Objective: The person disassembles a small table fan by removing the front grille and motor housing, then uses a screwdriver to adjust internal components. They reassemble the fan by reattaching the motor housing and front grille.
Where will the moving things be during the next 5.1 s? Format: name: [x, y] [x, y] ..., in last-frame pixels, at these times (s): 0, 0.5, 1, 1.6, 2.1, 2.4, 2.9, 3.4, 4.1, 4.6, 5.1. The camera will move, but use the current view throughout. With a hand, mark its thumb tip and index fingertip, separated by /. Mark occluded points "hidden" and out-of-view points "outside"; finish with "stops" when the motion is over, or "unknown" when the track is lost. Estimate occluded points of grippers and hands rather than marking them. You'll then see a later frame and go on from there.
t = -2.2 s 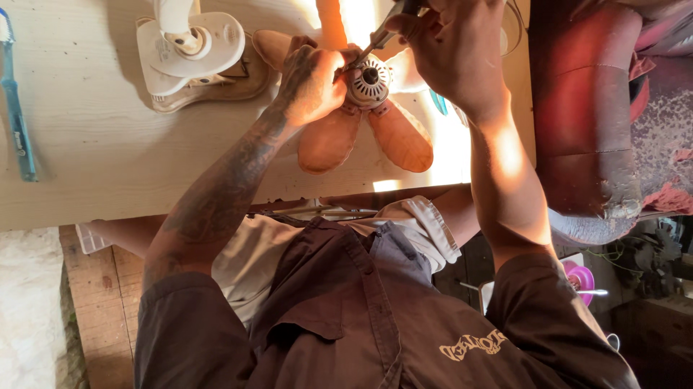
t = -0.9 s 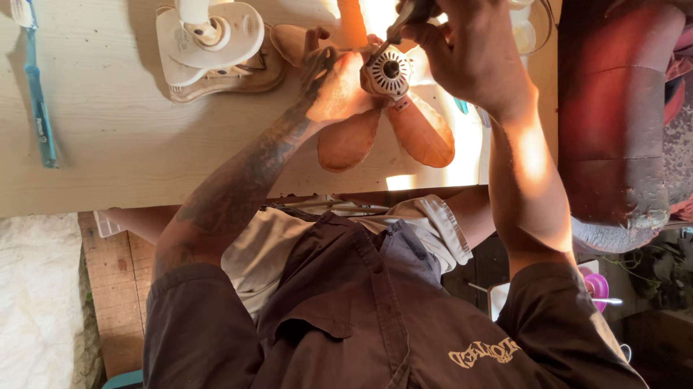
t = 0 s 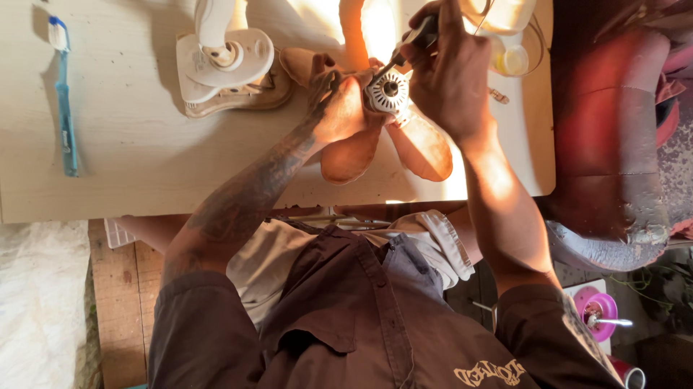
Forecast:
fan motor with orange blades: [388, 92] [386, 89] [372, 107] [375, 103] [385, 106] [395, 107] [389, 94] [381, 68] [399, 90] [416, 129] [428, 125]
white fan stand with clamp base and housing: [225, 61] [225, 61] [225, 61] [225, 61] [225, 61] [225, 61] [225, 61] [225, 61] [225, 61] [225, 61] [238, 88]
screwdriver with black and grey handle: [409, 46] [410, 36] [472, 72] [482, 64] [488, 120] [523, 142] [496, 150] hidden hidden hidden [386, 99]
left hand: [391, 120]/[388, 77] [391, 118]/[382, 74] [360, 132]/[368, 86] [370, 134]/[368, 75] [378, 137]/[382, 78] [384, 134]/[391, 74] [383, 129]/[382, 62] [378, 106]/[363, 46] [392, 125]/[379, 58] [396, 169]/[404, 77] outside
right hand: [405, 41]/[419, 22] [407, 37]/[418, 14] [483, 72]/[494, 46] [480, 69]/[503, 34] [521, 79]/[512, 69] [512, 110]/[526, 109] [504, 114]/[504, 107] [405, 114]/[403, 88] [433, 95]/[428, 87] [419, 102]/[407, 91] [438, 98]/[424, 88]

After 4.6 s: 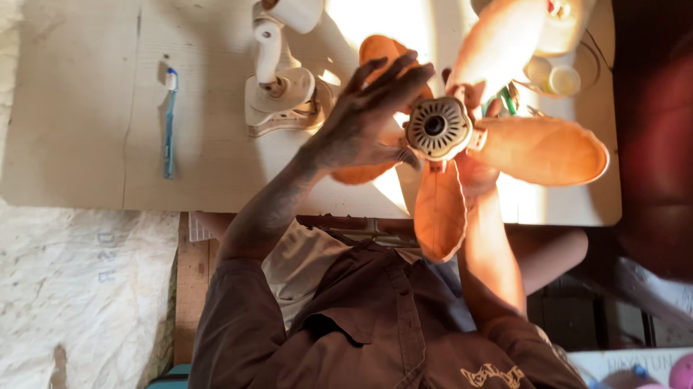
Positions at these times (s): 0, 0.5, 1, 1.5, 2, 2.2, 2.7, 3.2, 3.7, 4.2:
fan motor with orange blades: [441, 128] [456, 125] [448, 77] [447, 72] [449, 72] [448, 77] [451, 74] [451, 74] [452, 76] [444, 66]
white fan stand with clamp base and housing: [277, 86] [277, 85] [362, 128] [372, 132] [371, 140] [373, 140] [384, 141] [384, 145] [380, 148] [375, 128]
left hand: [420, 165]/[424, 78] [323, 4]/outside [369, 63]/[363, 44] [389, 64]/[377, 39] [392, 63]/[378, 43] [397, 66]/[382, 47] [408, 62]/[391, 48] [413, 61]/[393, 49] [414, 67]/[396, 52] [378, 54]/[381, 32]
right hand: [442, 101]/[433, 92] [463, 98]/[453, 89] [498, 53]/[487, 41] [501, 56]/[492, 41] [503, 52]/[471, 46] [502, 52]/[463, 42] [503, 63]/[466, 68] [500, 65]/[468, 45] [494, 64]/[464, 45] [481, 52]/[448, 47]

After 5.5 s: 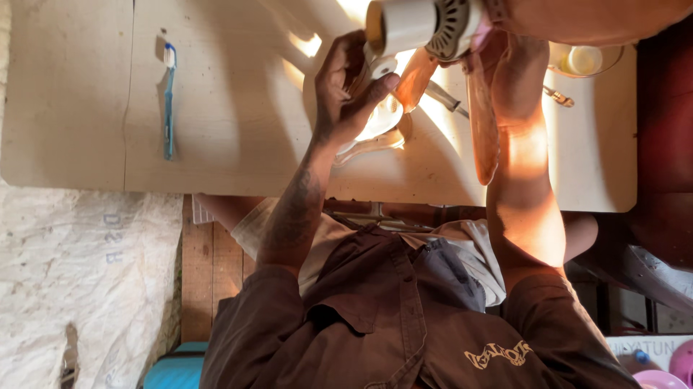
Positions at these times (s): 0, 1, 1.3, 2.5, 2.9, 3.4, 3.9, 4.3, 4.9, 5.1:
fan motor with orange blades: [462, 26] [470, 52] [452, 30] [452, 85] [446, 94] [429, 92] [416, 95] stops
white fan stand with clamp base and housing: [377, 108] [371, 99] [369, 97] [357, 104] [358, 102] [356, 103] [355, 103] [355, 100] stops
left hand: [394, 78]/[375, 35] [347, 33]/[395, 46] outside/[400, 88] [340, 48]/[371, 57] [320, 43]/[356, 63] [303, 41]/[353, 66] [363, 112]/[355, 81] [358, 126]/[331, 73] [346, 113]/[334, 80] [345, 112]/[330, 79]
right hand: [519, 4]/[480, 6] [499, 27]/[487, 43] [483, 43]/[473, 40] [456, 92]/[429, 50] [439, 88]/[413, 55] [432, 103]/[418, 58] [416, 114]/[410, 54] [412, 116]/[413, 54] [407, 118]/[405, 124] [376, 129]/[374, 128]

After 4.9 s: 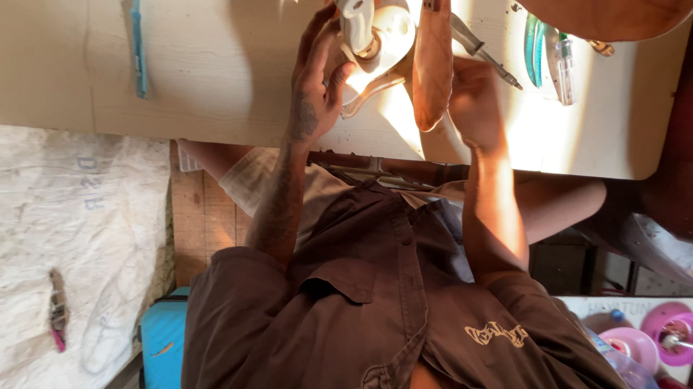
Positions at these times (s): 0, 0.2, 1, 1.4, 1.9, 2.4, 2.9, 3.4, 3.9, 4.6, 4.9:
fan motor with orange blades: [433, 43] [433, 43] [431, 17] [434, 27] [433, 37] [434, 37] [433, 38] outside outside outside outside
left hand: [353, 61]/[341, 19] [352, 60]/[336, 17] [349, 66]/[337, 24] [349, 62]/[336, 23] [377, 94]/[339, 23] [374, 94]/[338, 25] [376, 97]/[341, 26] [374, 104]/[341, 33] [374, 105]/[325, 25] [346, 50]/outside outside
right hand: [425, 73]/[421, 80] [386, 85]/[383, 83] [372, 76]/[377, 50] [371, 83]/[378, 73] [369, 77]/[376, 61] [376, 80]/[385, 58] [374, 79]/[383, 43] [460, 84]/[451, 77] [566, 57]/[562, 52] [442, 34]/outside [447, 17]/outside

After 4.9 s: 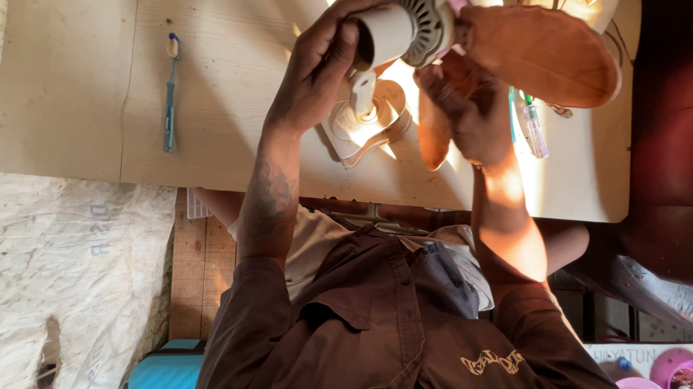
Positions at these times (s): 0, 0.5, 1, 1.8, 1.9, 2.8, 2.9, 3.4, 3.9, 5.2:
fan motor with orange blades: [432, 28] [428, 19] [437, 15] [480, 21] [479, 19] [450, 35] [461, 35] [505, 50] [512, 51] [496, 74]
white fan stand with clamp base and housing: [365, 103] [373, 94] [379, 98] [421, 114] [426, 108] [432, 89] [433, 95] [421, 113] [412, 97] [399, 147]
left hand: [347, 37]/[380, 10] [336, 47]/[349, 11] [350, 68]/[370, 47] [426, 99]/[418, 82] [444, 107]/[439, 89] [430, 94]/[422, 65] [432, 107]/[424, 73] [445, 121]/[413, 90] [406, 86]/[392, 44] [389, 72]/[407, 69]
right hand: [426, 76]/[422, 47] [437, 44]/[444, 14] [442, 56]/[466, 9] [466, 35]/[467, 38] [468, 46]/[465, 44] [466, 48]/[456, 39] [468, 50]/[459, 37] [490, 60]/[495, 44] [480, 62]/[507, 27] [455, 68]/[465, 53]

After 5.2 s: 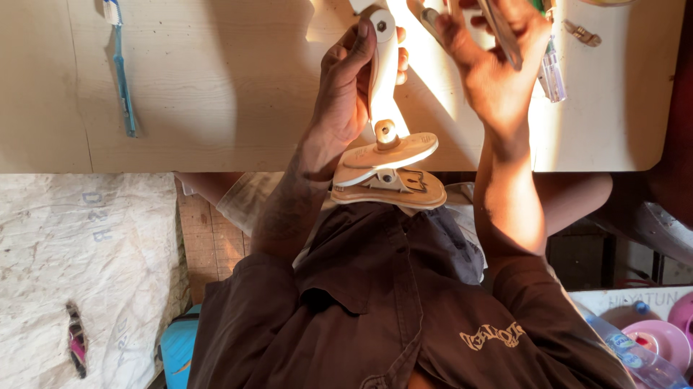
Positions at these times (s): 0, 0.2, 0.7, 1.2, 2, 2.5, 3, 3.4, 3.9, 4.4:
fan motor with orange blades: [494, 22] [481, 24] [419, 19] [446, 32] outside outside outside outside outside [422, 3]
white fan stand with clamp base and housing: [384, 121] [382, 121] [367, 121] [376, 123] [380, 127] [372, 80] [355, 71] [356, 73] [354, 65] [362, 68]
left hand: [362, 33]/[387, 24] [358, 34]/[386, 26] [325, 31]/[346, 31] [347, 31]/[370, 35] [361, 37]/[376, 28] [354, 46]/[357, 43] [332, 40]/[323, 9] [329, 68]/[324, 14] [319, 59]/[331, 4] [323, 69]/[331, 8]
right hand: [442, 19]/outside [427, 46]/outside [407, 95]/[444, 33] [425, 23]/[427, 7] [445, 3]/outside [444, 35]/[451, 4] [485, 31]/outside [538, 21]/outside [501, 72]/[510, 64] [466, 76]/[486, 59]

